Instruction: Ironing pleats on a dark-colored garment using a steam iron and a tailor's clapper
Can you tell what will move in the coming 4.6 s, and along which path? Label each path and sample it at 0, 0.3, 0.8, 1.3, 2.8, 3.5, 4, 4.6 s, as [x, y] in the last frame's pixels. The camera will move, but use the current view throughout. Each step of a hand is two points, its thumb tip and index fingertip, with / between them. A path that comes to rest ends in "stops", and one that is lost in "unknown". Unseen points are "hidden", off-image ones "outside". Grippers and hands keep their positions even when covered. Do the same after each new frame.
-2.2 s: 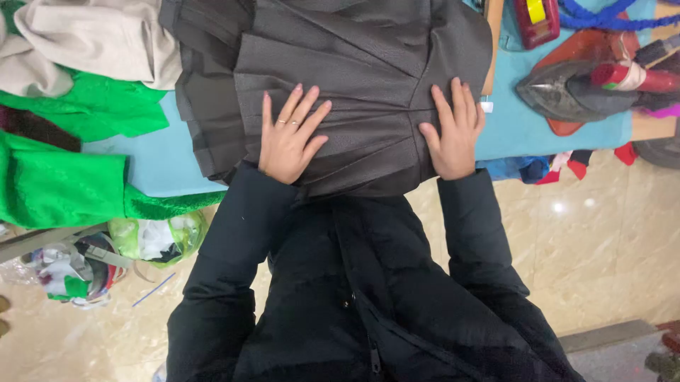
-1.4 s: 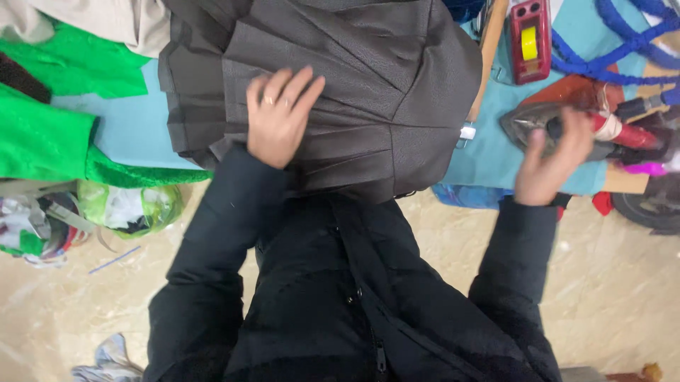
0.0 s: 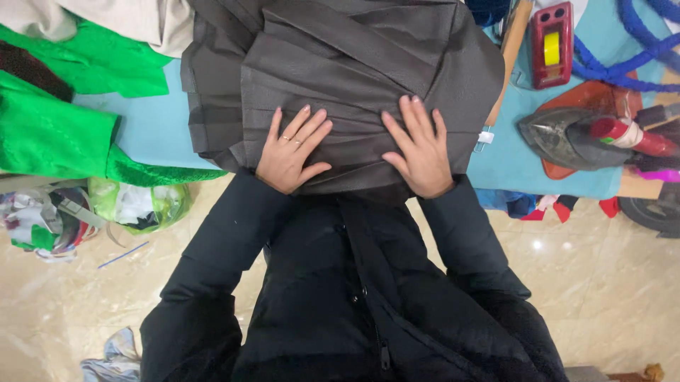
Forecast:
dark gray pleated skirt: [345, 90] [349, 94] [355, 97] [356, 91] [339, 88] [338, 82] [334, 81] [347, 85]
steam iron with red handle: [590, 138] [590, 138] [597, 138] [559, 164] [396, 159] [385, 156] [517, 200] [587, 143]
left hand: [334, 166]/[333, 123] [342, 149]/[340, 136] [341, 129]/[336, 118] [339, 130]/[340, 129] [259, 98]/[240, 103] [251, 96]/[237, 95] [253, 95]/[236, 82] [328, 145]/[324, 131]
right hand: [380, 155]/[383, 115] [564, 130]/[614, 102] [595, 144]/[618, 110] [570, 158]/[597, 143] [395, 163]/[425, 142] [380, 162]/[418, 140] [538, 178]/[562, 174] [606, 124]/[628, 118]

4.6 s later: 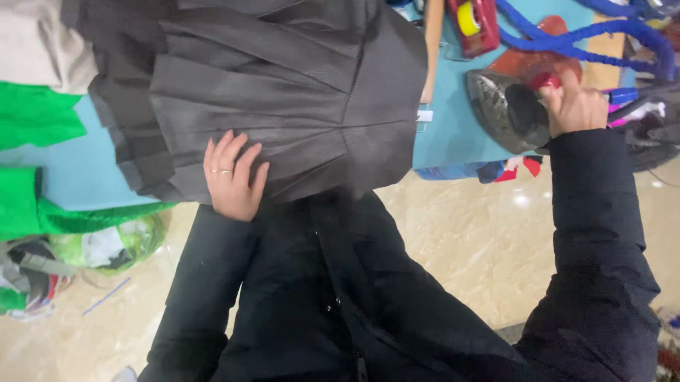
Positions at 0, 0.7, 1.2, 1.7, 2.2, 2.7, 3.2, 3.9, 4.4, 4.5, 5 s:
dark gray pleated skirt: [271, 95] [271, 101] [265, 90] [262, 88] [254, 84] [262, 85] [259, 88] [264, 90] [252, 93] stops
steam iron with red handle: [526, 106] [511, 108] stops
left hand: [266, 160]/[259, 147] [226, 170]/[214, 153] [211, 138]/[200, 140] [209, 152]/[201, 149] [188, 153]/[188, 151] [197, 147]/[185, 142] [183, 162]/[184, 163] [184, 146]/[168, 133] [179, 119]/[169, 94] [195, 113]/[191, 103] [175, 126]/[161, 99]
right hand: [540, 85]/[560, 74] [415, 88]/[423, 65] [410, 75]/[415, 56] [321, 137]/[316, 128] [325, 130]/[335, 130] [326, 132]/[330, 125] [302, 146]/[301, 134] [286, 142]/[295, 139] [291, 127]/[297, 116] [289, 128]/[296, 113] [302, 130]/[302, 112]

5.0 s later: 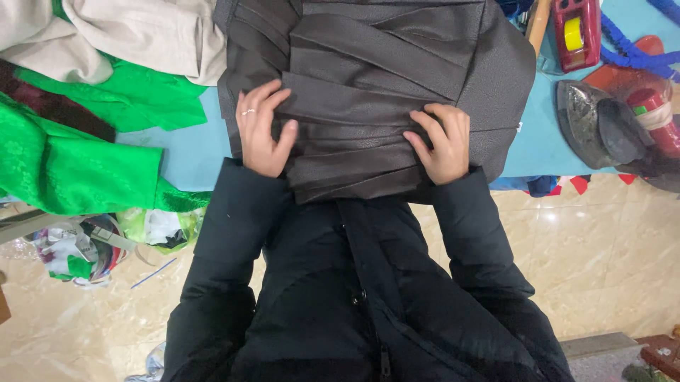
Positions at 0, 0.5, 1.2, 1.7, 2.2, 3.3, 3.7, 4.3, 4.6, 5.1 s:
dark gray pleated skirt: [374, 90] [375, 90] [373, 88] [373, 88] [374, 91] [372, 91] [371, 89] [373, 94] [376, 93] [391, 89]
left hand: [295, 119]/[289, 93] [316, 110]/[315, 110] [349, 113]/[345, 116] [313, 121]/[316, 133] [334, 163]/[324, 155] [284, 144]/[279, 149] [308, 137]/[303, 131] [362, 151]/[372, 125] [376, 152]/[390, 124] [390, 143]/[403, 118]
right hand: [406, 131]/[412, 114] [403, 116]/[402, 112] [410, 117]/[407, 107] [435, 119]/[426, 114] [407, 141]/[400, 133] [402, 139]/[402, 135] [398, 135]/[404, 134] [508, 115]/[534, 96] [538, 102]/[528, 121] [542, 116]/[556, 95]

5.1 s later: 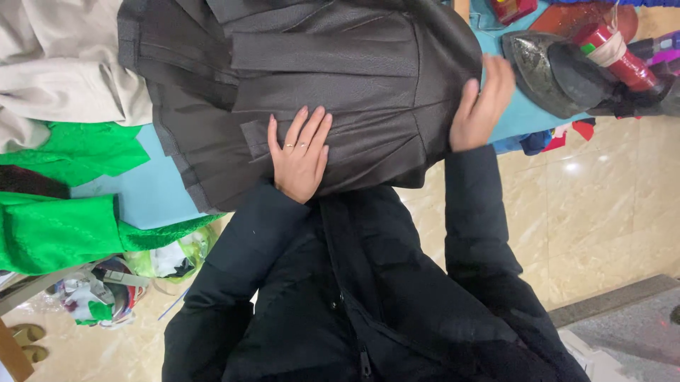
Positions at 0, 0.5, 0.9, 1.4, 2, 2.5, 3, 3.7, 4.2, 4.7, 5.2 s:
left hand: [325, 143]/[331, 116] [315, 112]/[315, 95] [317, 119]/[320, 119] [317, 131]/[312, 115] [313, 102]/[302, 76] [334, 105]/[329, 105] [338, 110]/[330, 113] [347, 109]/[350, 100] [329, 105]/[337, 109] [322, 121]/[322, 103] [323, 113]/[321, 113]
right hand: [476, 82]/[487, 56] [387, 123]/[391, 94] [386, 125]/[390, 95] [400, 112]/[397, 92] [378, 111]/[377, 97] [369, 109]/[379, 100] [377, 109]/[380, 105] [377, 109]/[377, 104] stops

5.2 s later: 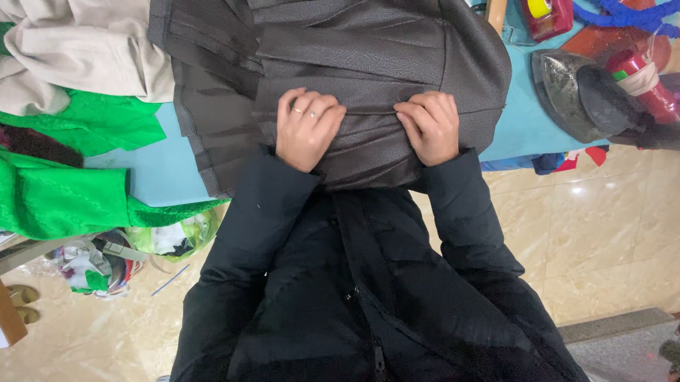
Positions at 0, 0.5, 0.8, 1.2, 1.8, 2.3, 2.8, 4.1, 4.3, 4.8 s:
steam iron with red handle: [597, 92] [597, 92] [597, 92] [597, 92] [597, 92] [597, 92] [597, 92] [479, 134] [439, 130] [488, 135]
left hand: [344, 109]/[343, 109] [342, 132]/[338, 114] [361, 143]/[363, 113] [365, 151]/[355, 131] [356, 141]/[348, 142] [350, 140]/[366, 126] [350, 145]/[357, 120] [351, 140]/[340, 106] [350, 141]/[339, 105] [347, 140]/[334, 105]
right hand: [400, 111]/[397, 107] [398, 115]/[395, 111] [400, 114]/[395, 109] [433, 113]/[430, 101] [415, 123]/[429, 98] [427, 117]/[433, 96] [464, 130]/[476, 88] [478, 141]/[521, 115] [433, 137]/[481, 112] [487, 134]/[529, 113]

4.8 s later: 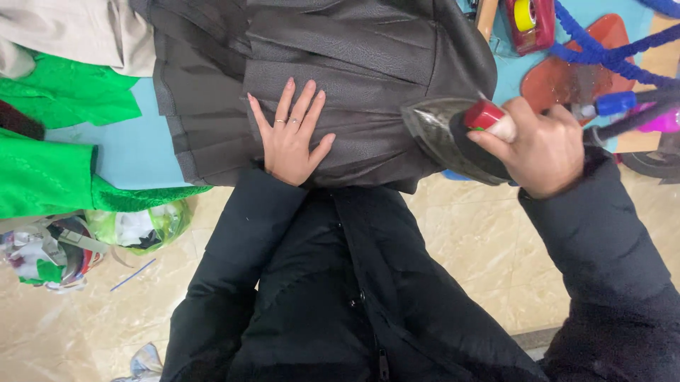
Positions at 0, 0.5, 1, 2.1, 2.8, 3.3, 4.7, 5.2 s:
steam iron with red handle: [473, 136] [470, 133] [474, 143] [425, 135] [438, 127] [466, 137] [400, 129] [459, 135]
left hand: [335, 131]/[324, 94] [335, 132]/[324, 96] [335, 145]/[322, 144] [306, 139]/[296, 129] [303, 145]/[277, 100] [305, 144]/[281, 99] [252, 100]/[270, 113] [252, 117]/[264, 91]
right hand: [471, 136]/[512, 117] [466, 136]/[509, 115] [479, 160]/[510, 130] [422, 149]/[464, 132] [441, 135]/[474, 102] [469, 135]/[512, 128] [402, 134]/[439, 112] [463, 137]/[502, 122]

